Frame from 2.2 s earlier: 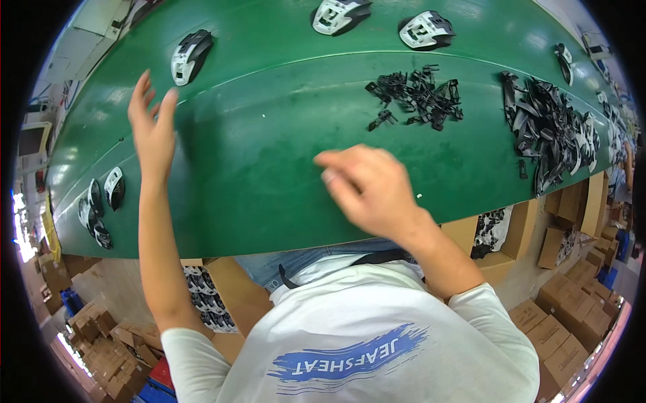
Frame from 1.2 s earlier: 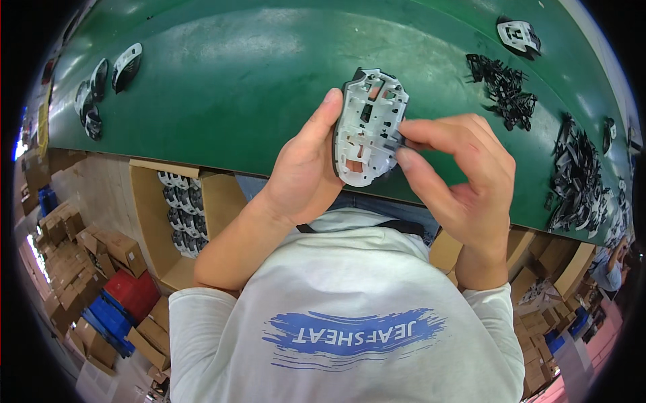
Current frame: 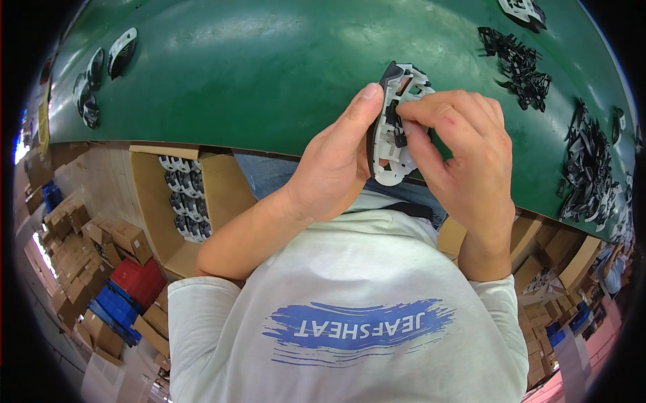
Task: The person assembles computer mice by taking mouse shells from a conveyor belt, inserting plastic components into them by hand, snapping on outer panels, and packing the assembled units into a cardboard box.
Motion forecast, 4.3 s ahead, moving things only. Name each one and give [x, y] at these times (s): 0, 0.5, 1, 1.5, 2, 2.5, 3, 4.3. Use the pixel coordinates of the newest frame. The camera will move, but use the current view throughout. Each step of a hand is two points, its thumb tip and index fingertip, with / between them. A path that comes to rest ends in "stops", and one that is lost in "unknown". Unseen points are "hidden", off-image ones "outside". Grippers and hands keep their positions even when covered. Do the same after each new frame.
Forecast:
white and black mouse shell: [398, 123] [405, 126] [408, 120] [393, 112] [388, 108] [391, 102] [318, 128] [196, 152]
small black plastic clip: [396, 123] [400, 128] [405, 115] [395, 109] [386, 104] [387, 99] [313, 121] hidden
left hand: [366, 82]/[415, 89] [380, 95]/[413, 93] [394, 127]/[402, 86] [371, 128]/[363, 59] [374, 118]/[368, 80] [383, 135]/[376, 80] [280, 135]/[318, 89] [213, 147]/[187, 152]
right hand: [417, 128]/[413, 115] [412, 143]/[412, 119] [414, 137]/[437, 71] [394, 126]/[424, 70] [389, 122]/[412, 68] [393, 117]/[400, 56] [336, 133]/[322, 53] [379, 77]/[368, 63]

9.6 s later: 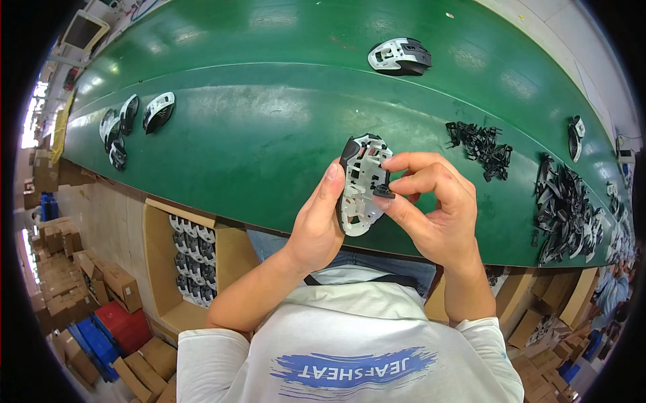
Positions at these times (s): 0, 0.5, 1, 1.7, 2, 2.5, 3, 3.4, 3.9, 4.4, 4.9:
white and black mouse shell: [363, 184] [363, 189] [357, 191] [364, 195] [367, 199] [369, 201] [374, 201] [376, 206] [375, 207] [376, 207] [373, 220]
small black plastic clip: [383, 188] [370, 193] [358, 187] [361, 193] [361, 199] [370, 201] [375, 202] [379, 207] [379, 204] [376, 204] [374, 217]
left hand: [328, 162]/[372, 150] [328, 168]/[372, 159] [328, 162]/[370, 160] [337, 166]/[379, 167] [340, 173]/[380, 174] [343, 176]/[382, 178] [354, 176]/[387, 177] [375, 219]/[378, 174] [374, 219]/[379, 182] [366, 218]/[367, 181] [366, 227]/[367, 193]
right hand: [387, 197]/[395, 187] [372, 201]/[379, 185] [375, 199]/[365, 186] [386, 201]/[377, 192] [386, 205]/[382, 199] [393, 208]/[389, 204] [396, 209]/[397, 204] [397, 211]/[392, 199] [399, 208]/[396, 198] [390, 204]/[397, 179] [385, 221]/[390, 183]

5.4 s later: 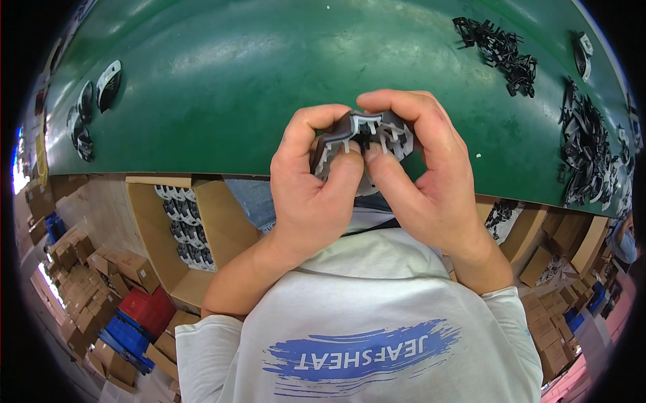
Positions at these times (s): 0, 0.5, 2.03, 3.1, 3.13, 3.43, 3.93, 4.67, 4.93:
white and black mouse shell: [362, 146] [369, 140] [356, 98] [273, 197] [250, 204] [174, 217] [210, 183] hidden hidden
left hand: [347, 146]/[346, 115] [357, 162]/[357, 118] [343, 111]/[328, 80] [231, 207]/[245, 140] [220, 221]/[230, 151] [182, 218]/[167, 209] [226, 185]/[203, 174] [131, 97]/[128, 80] outside
right hand: [383, 146]/[374, 106] [395, 130]/[377, 85] [364, 111]/[371, 44] [311, 201]/[274, 113] [309, 210]/[267, 120] [328, 107]/[312, 75] [329, 92]/[316, 64] [371, 107]/[358, 82] [518, 92]/[538, 78]

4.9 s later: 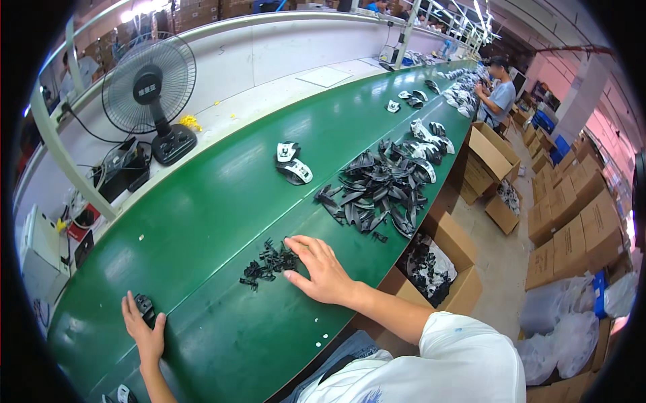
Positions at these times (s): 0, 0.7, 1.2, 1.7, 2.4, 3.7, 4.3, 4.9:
white and black mouse shell: [144, 308] [187, 342] [199, 337] [217, 354] [237, 358] [243, 356] [251, 358] [244, 357]
small black plastic clip: hidden [283, 251] [268, 280] [258, 337] [238, 354] [245, 358] stops
left hand: [154, 317]/[127, 293] [216, 374]/[222, 353] [212, 361]/[195, 333] [200, 365]/[212, 340] [221, 370]/[230, 346] [227, 367]/[236, 343] [227, 365]/[246, 344] [249, 373]/[217, 350]
right hand: [290, 270]/[287, 250] [292, 257]/[286, 247] [272, 286]/[267, 276] [260, 338]/[251, 331] [248, 350]/[234, 347] [268, 361]/[253, 362] [269, 358]/[247, 361] [260, 354]/[248, 339]

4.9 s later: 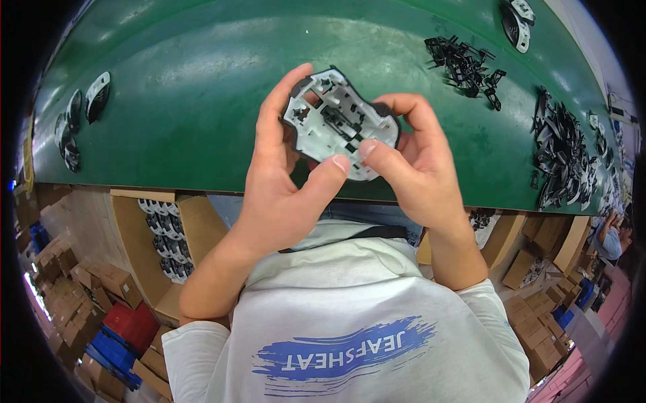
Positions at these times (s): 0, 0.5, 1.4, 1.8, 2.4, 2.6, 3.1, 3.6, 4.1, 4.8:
white and black mouse shell: [340, 123] [321, 116] [325, 118] [327, 118] [354, 124] [299, 150] [150, 224] [156, 223] hidden hidden
white and black mouse shell: [98, 97] [98, 97] [98, 97] [98, 97] [98, 97] [98, 97] [98, 97] [98, 97] [98, 97] [142, 82]
small black plastic clip: [342, 126] [324, 114] [325, 116] [327, 116] hidden hidden hidden hidden hidden hidden
left hand: [329, 153]/[307, 78] [316, 150]/[285, 86] [315, 137]/[306, 105] [317, 136]/[306, 102] [328, 178]/[319, 113] [254, 194]/[279, 130] [140, 242]/[143, 221] [161, 221]/[147, 224] [94, 202]/[86, 200] [149, 79]/[125, 50]
right hand: [369, 141]/[370, 106] [334, 139]/[341, 109] [336, 136]/[341, 111] [338, 136]/[342, 112] [359, 142]/[347, 114] [308, 155]/[293, 114] [253, 152]/[247, 99] [284, 138]/[268, 114] [330, 160]/[313, 136] [493, 107]/[505, 92]

